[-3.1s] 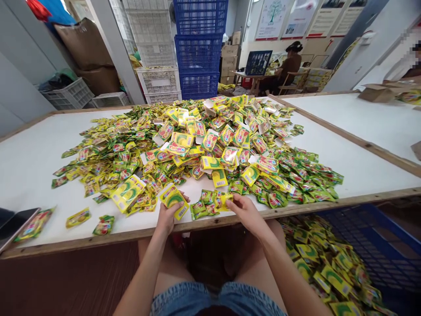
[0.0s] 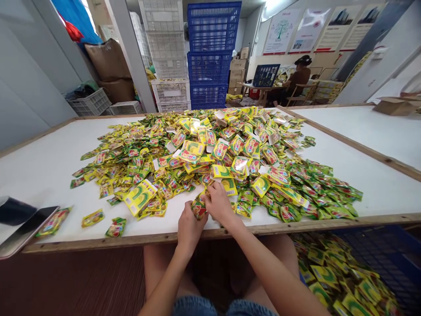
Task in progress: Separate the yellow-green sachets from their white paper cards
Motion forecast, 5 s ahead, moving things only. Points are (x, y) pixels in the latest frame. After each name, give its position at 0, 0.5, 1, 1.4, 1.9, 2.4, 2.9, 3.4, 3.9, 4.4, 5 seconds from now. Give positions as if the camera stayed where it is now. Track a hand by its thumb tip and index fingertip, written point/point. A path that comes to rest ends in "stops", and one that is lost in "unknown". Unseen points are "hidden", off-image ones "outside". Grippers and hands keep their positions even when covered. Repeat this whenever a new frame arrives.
small yellow-green carton: (199, 209) (196, 209) (197, 211) (197, 211) (199, 215) (198, 215) (199, 218) (199, 218) hidden hidden hidden
left hand: (205, 212)/(197, 205) (205, 211)/(197, 206) (203, 211)/(196, 205) (204, 210)/(200, 205) (199, 209)/(190, 199) (197, 208)/(193, 201) (197, 207)/(197, 205) (196, 209)/(197, 203) (198, 208)/(198, 204) (198, 210)/(197, 203) (198, 211)/(185, 194)
right hand: (204, 195)/(204, 194) (197, 199)/(196, 198) (196, 201)/(198, 197) (195, 200)/(198, 200) (205, 207)/(206, 199) (205, 203)/(202, 198) (202, 206)/(200, 206) (205, 208)/(200, 207) (300, 219)/(298, 215) (230, 175)/(225, 171) (222, 188)/(218, 183)

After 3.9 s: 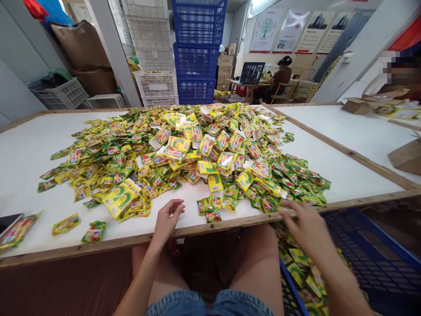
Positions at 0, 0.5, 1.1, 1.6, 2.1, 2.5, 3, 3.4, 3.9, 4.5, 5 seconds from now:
small yellow-green carton: hidden hidden (196, 177) (169, 205) (172, 206) (177, 208) (185, 203) (188, 207) (189, 210) stops
bunch of yellow-green sachets: hidden hidden hidden hidden (226, 202) (231, 197) (225, 200) (210, 199) (208, 201) (214, 189) (195, 194)
left hand: (183, 207)/(184, 202) (183, 209)/(182, 201) (183, 209)/(168, 193) (179, 207)/(175, 200) (181, 210)/(180, 206) (186, 210)/(185, 205) (193, 204)/(193, 200) (194, 208)/(196, 199) (195, 211)/(196, 207) (198, 208)/(198, 205) (203, 212)/(200, 211)
right hand: (278, 210)/(277, 206) (215, 172)/(210, 168) (207, 185)/(203, 180) (204, 201)/(205, 195) (220, 196)/(221, 198) (230, 200)/(228, 199) (225, 203)/(228, 203) (213, 201)/(213, 204) (212, 199)/(209, 205) (211, 194)/(210, 192) (200, 199)/(195, 195)

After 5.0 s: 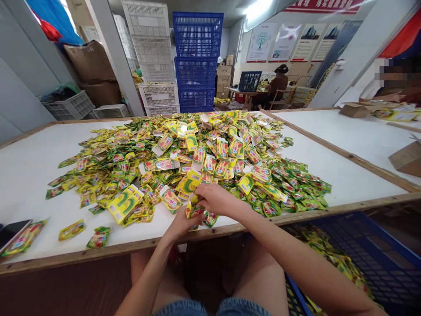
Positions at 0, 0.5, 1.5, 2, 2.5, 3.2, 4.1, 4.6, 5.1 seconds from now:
small yellow-green carton: (193, 213) (196, 213) (194, 218) (193, 218) (299, 222) hidden hidden hidden hidden
small yellow-green carton: (170, 199) (170, 199) (170, 199) (170, 199) (172, 202) (173, 206) (196, 209) stops
bunch of yellow-green sachets: hidden hidden hidden hidden (213, 212) (210, 213) (210, 216) (215, 197) (195, 198)
left hand: (204, 216)/(202, 215) (202, 212)/(201, 203) (190, 212)/(192, 209) (189, 209)/(190, 206) unknown
right hand: (201, 203)/(197, 199) (199, 208)/(198, 207) (196, 209)/(193, 207) (196, 206)/(194, 207) (295, 216)/(293, 214) (208, 217)/(212, 214) (206, 214)/(210, 209) (213, 198)/(210, 195) (199, 201)/(193, 198)

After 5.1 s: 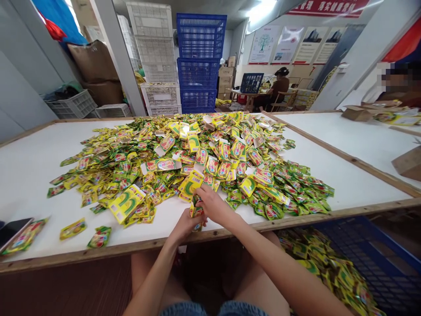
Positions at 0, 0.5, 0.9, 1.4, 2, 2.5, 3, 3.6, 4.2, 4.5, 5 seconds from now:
small yellow-green carton: (197, 213) (196, 214) (196, 215) (199, 217) (199, 218) (226, 215) hidden hidden hidden hidden hidden
small yellow-green carton: hidden hidden hidden hidden hidden hidden hidden hidden (201, 195) (192, 199) (177, 195)
bunch of yellow sachets: hidden hidden hidden hidden hidden hidden (171, 189) (168, 207) (182, 221) stops
left hand: (207, 216)/(207, 218) (204, 212)/(206, 213) (198, 209)/(189, 200) (197, 210)/(194, 203) (197, 207)/(197, 204) (193, 211)/(191, 201) (181, 204)/(181, 198) (192, 221)/(184, 201) (176, 205)/(176, 193) (191, 206)/(186, 191) (180, 193)/(178, 185)
right hand: (201, 202)/(195, 200) (198, 206)/(197, 209) (204, 209)/(204, 202) (204, 204)/(201, 200) (201, 205)/(199, 205) (235, 208)/(229, 206) (260, 221)/(256, 219) (205, 204)/(192, 194) (203, 199)/(199, 188) (193, 200)/(189, 192) (230, 198)/(228, 190)

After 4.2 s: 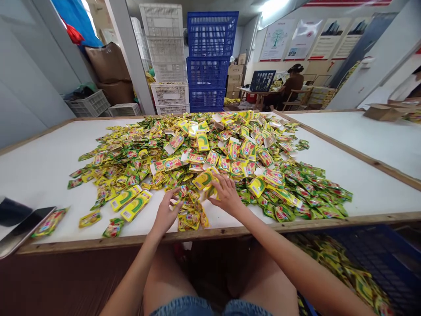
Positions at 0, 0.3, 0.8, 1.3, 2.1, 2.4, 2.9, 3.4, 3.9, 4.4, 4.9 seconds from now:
small yellow-green carton: (209, 192) (200, 196) (185, 191) (174, 202) (192, 208) (197, 212) (195, 211) (198, 210) (200, 216) (199, 216) (212, 216)
bunch of yellow-green sachets: hidden hidden (240, 195) (220, 197) (208, 188) (201, 194) (197, 198) hidden hidden hidden hidden
left hand: (185, 201)/(184, 189) (199, 202)/(195, 188) (189, 190)/(187, 182) (176, 191)/(179, 187) (203, 206)/(201, 207) (210, 210)/(207, 209) (207, 209)/(205, 206) (203, 209)/(195, 197) (196, 209)/(195, 203) stops
right hand: (210, 196)/(208, 186) (201, 196)/(198, 188) (238, 196)/(236, 188) (217, 202)/(217, 198) (209, 191)/(207, 184) (205, 194)/(200, 189) (199, 200)/(196, 197) (205, 205)/(205, 199) (204, 203)/(200, 202) (201, 204)/(198, 203) (223, 208)/(217, 207)

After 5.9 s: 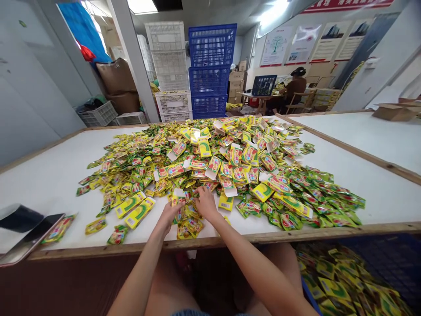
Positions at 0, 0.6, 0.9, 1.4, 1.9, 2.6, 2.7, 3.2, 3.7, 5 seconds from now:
small yellow-green carton: (178, 203) (194, 212) (201, 219) (208, 221) (204, 218) (208, 218) (209, 216) (215, 217) (212, 219) (337, 225)
bunch of yellow-green sachets: (195, 198) (210, 203) (223, 212) (222, 220) (223, 207) (211, 203) hidden hidden hidden hidden
left hand: (185, 201)/(184, 198) (199, 212)/(200, 209) (209, 218)/(208, 216) (218, 218)/(218, 219) (213, 216)/(211, 216) (220, 222)/(216, 219) (219, 219)/(216, 216) (216, 215)/(207, 204) (211, 215)/(210, 207) (153, 208)/(144, 199)
right hand: (195, 198)/(193, 194) (211, 208)/(210, 202) (225, 218)/(224, 218) (222, 224)/(218, 213) (222, 209)/(221, 208) (211, 204)/(210, 204) (211, 208)/(211, 212) (224, 214)/(225, 208) (220, 209)/(216, 205) (336, 219)/(337, 218)

